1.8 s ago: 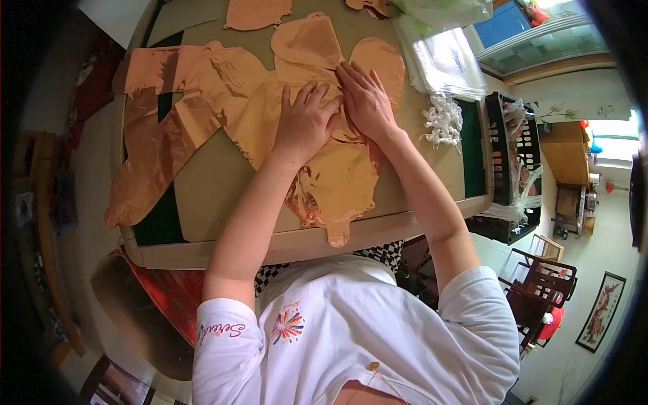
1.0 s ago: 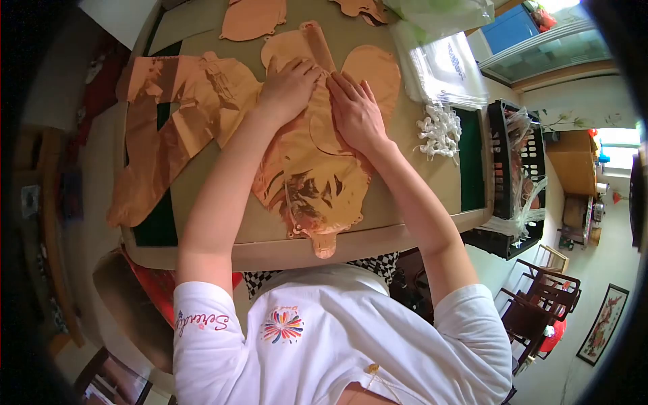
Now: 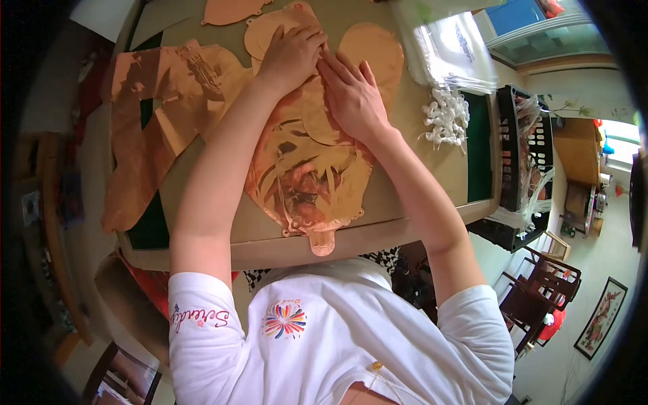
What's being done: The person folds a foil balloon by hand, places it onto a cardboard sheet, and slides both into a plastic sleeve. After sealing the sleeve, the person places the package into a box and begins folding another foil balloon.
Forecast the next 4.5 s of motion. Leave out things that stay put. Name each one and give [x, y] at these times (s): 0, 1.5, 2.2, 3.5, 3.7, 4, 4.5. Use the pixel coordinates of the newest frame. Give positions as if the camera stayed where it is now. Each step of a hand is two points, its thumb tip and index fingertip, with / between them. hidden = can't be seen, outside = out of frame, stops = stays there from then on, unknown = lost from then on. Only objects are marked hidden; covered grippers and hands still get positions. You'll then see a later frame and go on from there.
rose-gold foil balloon: [306, 130] [313, 141] [306, 145] [309, 147] [308, 143] [282, 131] [300, 140]
left hand: [318, 47]/[322, 34] [320, 90]/[310, 61] [322, 89]/[313, 59] [317, 89]/[312, 62] [299, 77]/[297, 55] [333, 128]/[342, 112] [280, 141]/[284, 125]
right hand: [331, 89]/[324, 59] [372, 68]/[379, 50] [365, 87]/[366, 66] [333, 110]/[330, 100] [333, 113]/[330, 99] [333, 113]/[326, 90] [332, 108]/[323, 85]

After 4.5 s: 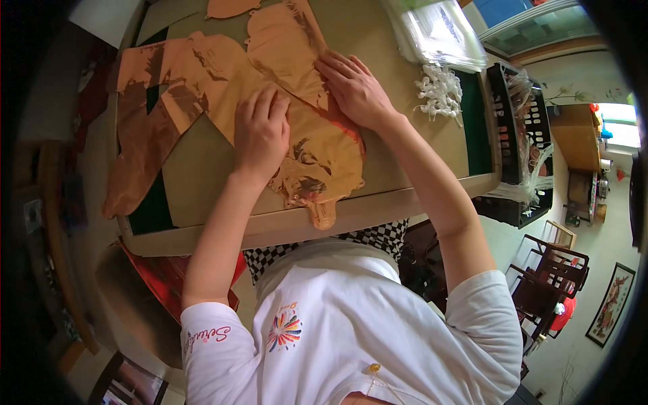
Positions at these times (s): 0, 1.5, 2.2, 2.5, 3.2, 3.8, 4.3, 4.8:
rose-gold foil balloon: [299, 113] [316, 110] [319, 112] [319, 111] [320, 111] [304, 111] [307, 107] [303, 104]
left hand: [280, 114]/[283, 99] [313, 90]/[314, 74] [315, 93]/[314, 75] [316, 93]/[314, 75] [318, 79]/[321, 63] [317, 60]/[321, 44] [317, 58]/[323, 43] [313, 40]/[321, 26]
right hand: [328, 83]/[319, 62] [327, 65]/[322, 44] [354, 142]/[343, 118] [363, 156]/[353, 130] [328, 75]/[325, 53] stops

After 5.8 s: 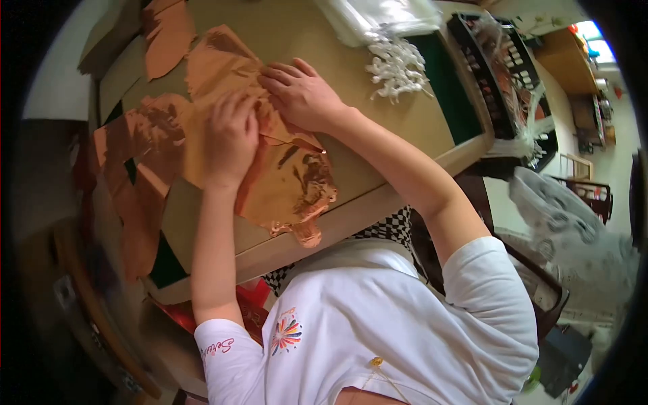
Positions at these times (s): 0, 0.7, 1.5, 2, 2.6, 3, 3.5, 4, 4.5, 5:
rose-gold foil balloon: [265, 134] [267, 135] [265, 137] [261, 139] [268, 132] [264, 128] [247, 135] [236, 148] [248, 141] [255, 136]
left hand: [250, 112]/[251, 96] [253, 86]/[248, 66] [253, 85]/[240, 62] [253, 85]/[247, 69] [254, 84]/[248, 70] [250, 83]/[244, 69] [152, 147]/[150, 142] [157, 186]/[160, 175] [168, 135]/[149, 129] [201, 117]/[193, 97]
right hand: [273, 97]/[263, 78] [271, 85]/[257, 70] [243, 34]/[234, 26] [339, 157]/[313, 152] [261, 64]/[248, 49] [258, 63]/[245, 53] [258, 63]/[245, 54] [247, 87]/[233, 73] [248, 96]/[237, 80] [251, 95]/[243, 83]

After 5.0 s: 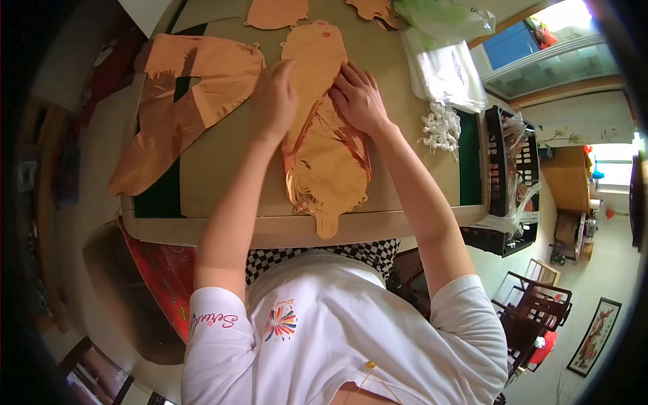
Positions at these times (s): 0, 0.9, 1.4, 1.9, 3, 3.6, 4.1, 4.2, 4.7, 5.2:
left hand: [293, 81]/[296, 62] [324, 98]/[321, 77] [325, 100]/[321, 77] [312, 95]/[305, 72] [303, 100]/[296, 76] [304, 151]/[304, 111] [299, 191]/[301, 142] [297, 195]/[300, 147] [294, 191]/[298, 149] [293, 189]/[297, 150]
right hand: [334, 91]/[332, 78] [337, 93]/[334, 77] [330, 84]/[332, 62] [328, 87]/[329, 66] [325, 87]/[326, 66] [324, 89]/[325, 67] [324, 88]/[325, 67] [323, 89]/[324, 68] [349, 160]/[341, 139] [347, 204]/[339, 186]

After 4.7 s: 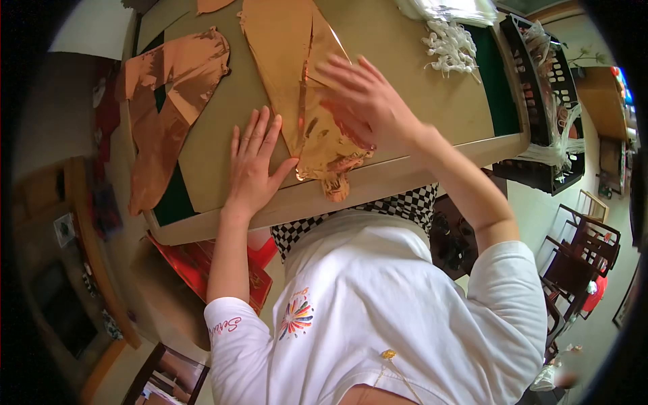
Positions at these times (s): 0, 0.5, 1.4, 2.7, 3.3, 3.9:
left hand: [293, 159]/[280, 114] [291, 156]/[279, 115] [288, 71]/[272, 42] [284, 92]/[277, 62] [298, 172]/[282, 120] [264, 60]/[252, 40]
right hand: [337, 110]/[319, 89] [354, 159]/[338, 140] [308, 29]/[295, 11] [294, 46]/[291, 23] stops

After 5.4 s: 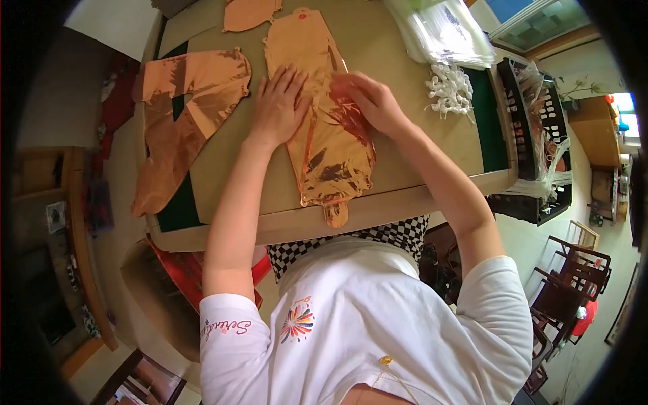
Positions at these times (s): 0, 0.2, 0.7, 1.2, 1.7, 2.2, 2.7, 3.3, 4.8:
right hand: [348, 91]/[336, 77] [385, 143]/[371, 131] [373, 122]/[360, 108] [348, 209]/[332, 197] [346, 223]/[330, 210] [350, 220]/[329, 200] [375, 151]/[362, 125] [374, 133]/[361, 111] [348, 99]/[338, 75]

